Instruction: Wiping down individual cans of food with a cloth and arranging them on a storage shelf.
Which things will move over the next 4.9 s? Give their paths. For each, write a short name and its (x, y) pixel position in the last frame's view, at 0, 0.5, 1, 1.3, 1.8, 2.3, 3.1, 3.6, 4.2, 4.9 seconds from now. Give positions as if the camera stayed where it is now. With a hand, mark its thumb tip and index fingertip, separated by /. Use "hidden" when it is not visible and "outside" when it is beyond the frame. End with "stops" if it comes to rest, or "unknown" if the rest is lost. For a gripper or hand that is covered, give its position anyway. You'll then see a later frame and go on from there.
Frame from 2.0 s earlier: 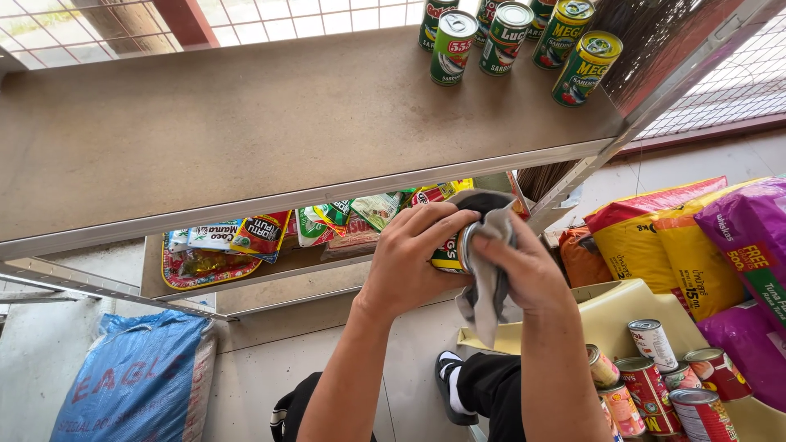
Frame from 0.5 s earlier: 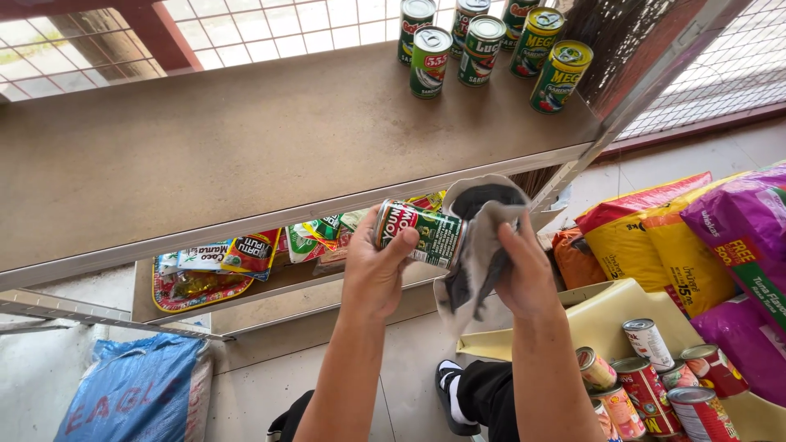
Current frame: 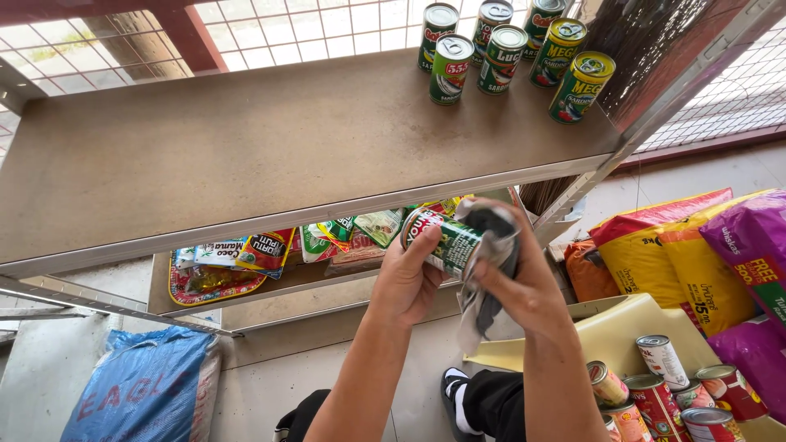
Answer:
green Young's Town sardine can: (442, 242) (444, 241) (445, 251) (479, 214) (506, 111) (505, 102) (510, 97) (553, 107) stops
grey and white cloth: (491, 264) (492, 288) (481, 314) (479, 312) (476, 314) (472, 313) (467, 313) (438, 279) (429, 309) (450, 317)
white Uni-Pak mackerel can: (663, 362) (663, 362) (663, 362) (663, 362) (663, 362) (663, 362) (663, 362) (663, 362) (663, 362) (648, 336)
left hand: (431, 225)/(440, 216) (434, 233)/(442, 214) (427, 225)/(448, 212) (478, 197)/(473, 174) (517, 119)/(499, 78) (513, 117)/(492, 77) (508, 126)/(480, 83) (558, 319)/(556, 293) (696, 361)/(688, 328) (639, 354)/(636, 308)
right hand: (481, 259)/(486, 206) (470, 279)/(473, 222) (457, 285)/(458, 248) (458, 287)/(457, 251) (456, 288)/(452, 254) (453, 292)/(448, 258) (452, 294)/(444, 260) (444, 293)/(435, 275) (431, 328)/(434, 306) (471, 344)/(468, 319)

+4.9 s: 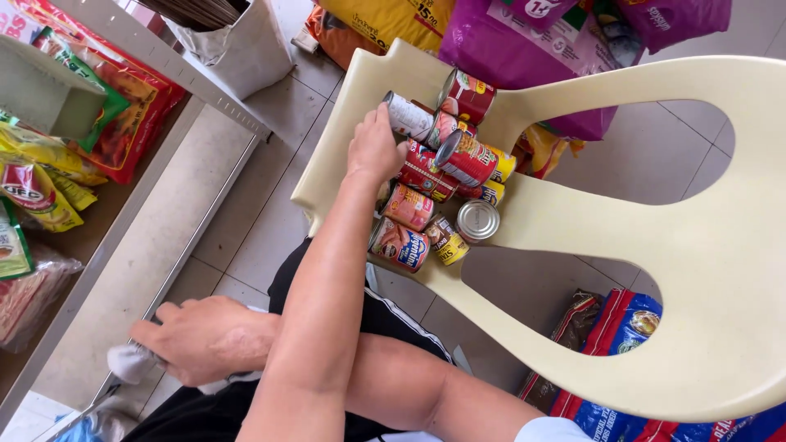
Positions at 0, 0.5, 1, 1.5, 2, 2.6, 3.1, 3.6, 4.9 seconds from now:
grey and white cloth: (131, 361) (143, 358) (154, 388) (295, 367) (213, 375) outside outside outside outside
white Uni-Pak mackerel can: (408, 117) (410, 109) (343, 92) outside outside outside outside outside outside
left hand: (411, 144)/(380, 95) (414, 131)/(394, 116) (330, 82)/(279, 68) outside outside outside outside outside outside
right hand: (193, 351)/(173, 325) (225, 339)/(206, 316) (202, 374)/(176, 357) (220, 372)/(212, 363) (152, 353)/(152, 304) outside outside outside outside

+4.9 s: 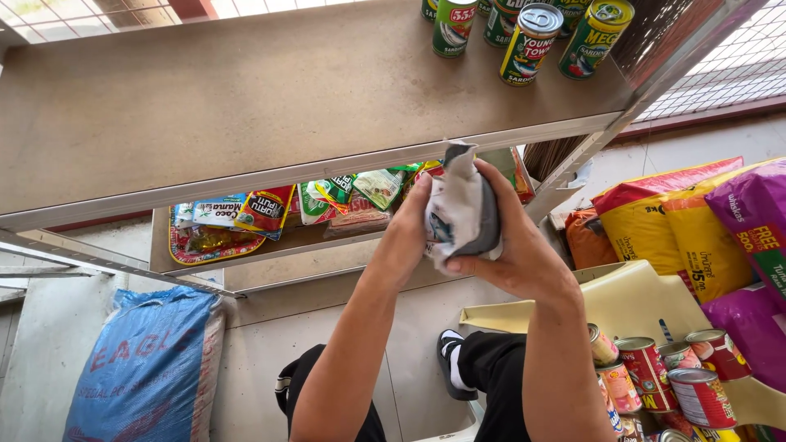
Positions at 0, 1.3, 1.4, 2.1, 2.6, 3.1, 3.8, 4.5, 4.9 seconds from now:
grey and white cloth: (463, 211) (526, 180) (509, 189) (501, 190) (493, 198) (467, 213) (482, 203) (481, 210) (480, 214)
white Uni-Pak mackerel can: (442, 223) (462, 231) (467, 230) (456, 232) (458, 227) (454, 223) (448, 217) (454, 225) (464, 227)
left hand: (420, 178)/(458, 178) (441, 186)/(478, 196) (447, 189)/(480, 197) (442, 182)/(475, 191) (433, 179)/(472, 188) (428, 185)/(461, 178) (431, 184)/(452, 186) (429, 178)/(468, 180) (455, 194)/(477, 194)
right hand: (447, 264)/(477, 166) (484, 253)/(502, 177) (486, 281)/(507, 167) (471, 225)/(513, 169) (460, 265)/(517, 159) (456, 271)/(500, 166) (460, 251)/(499, 167) (460, 270)/(501, 166) (462, 268)/(495, 174)

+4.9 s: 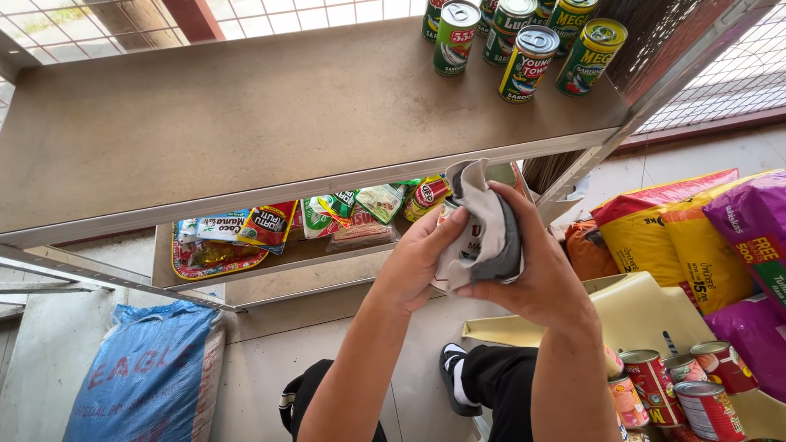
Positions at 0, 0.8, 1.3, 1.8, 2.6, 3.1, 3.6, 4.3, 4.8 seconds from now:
grey and white cloth: (481, 228) (494, 231) (492, 219) (497, 218) (471, 229) (465, 235) (475, 235) (500, 204) (527, 203)
white Uni-Pak mackerel can: (465, 241) (455, 247) (444, 248) (442, 246) (425, 240) (442, 234) (453, 236) (442, 240) (459, 248)
left hand: (456, 209)/(478, 208) (460, 213)/(480, 208) (438, 205)/(468, 195) (439, 202)/(464, 203) (430, 201)/(451, 210) (439, 207)/(458, 205) (442, 204)/(455, 206) (423, 195)/(444, 201) (476, 236)/(460, 201)
right hand: (465, 281)/(496, 188) (472, 285)/(510, 183) (469, 257)/(501, 184) (467, 262)/(505, 186) (442, 269)/(482, 192) (442, 278)/(486, 190) (449, 281)/(473, 194) (474, 234)/(481, 207) (501, 229)/(503, 221)

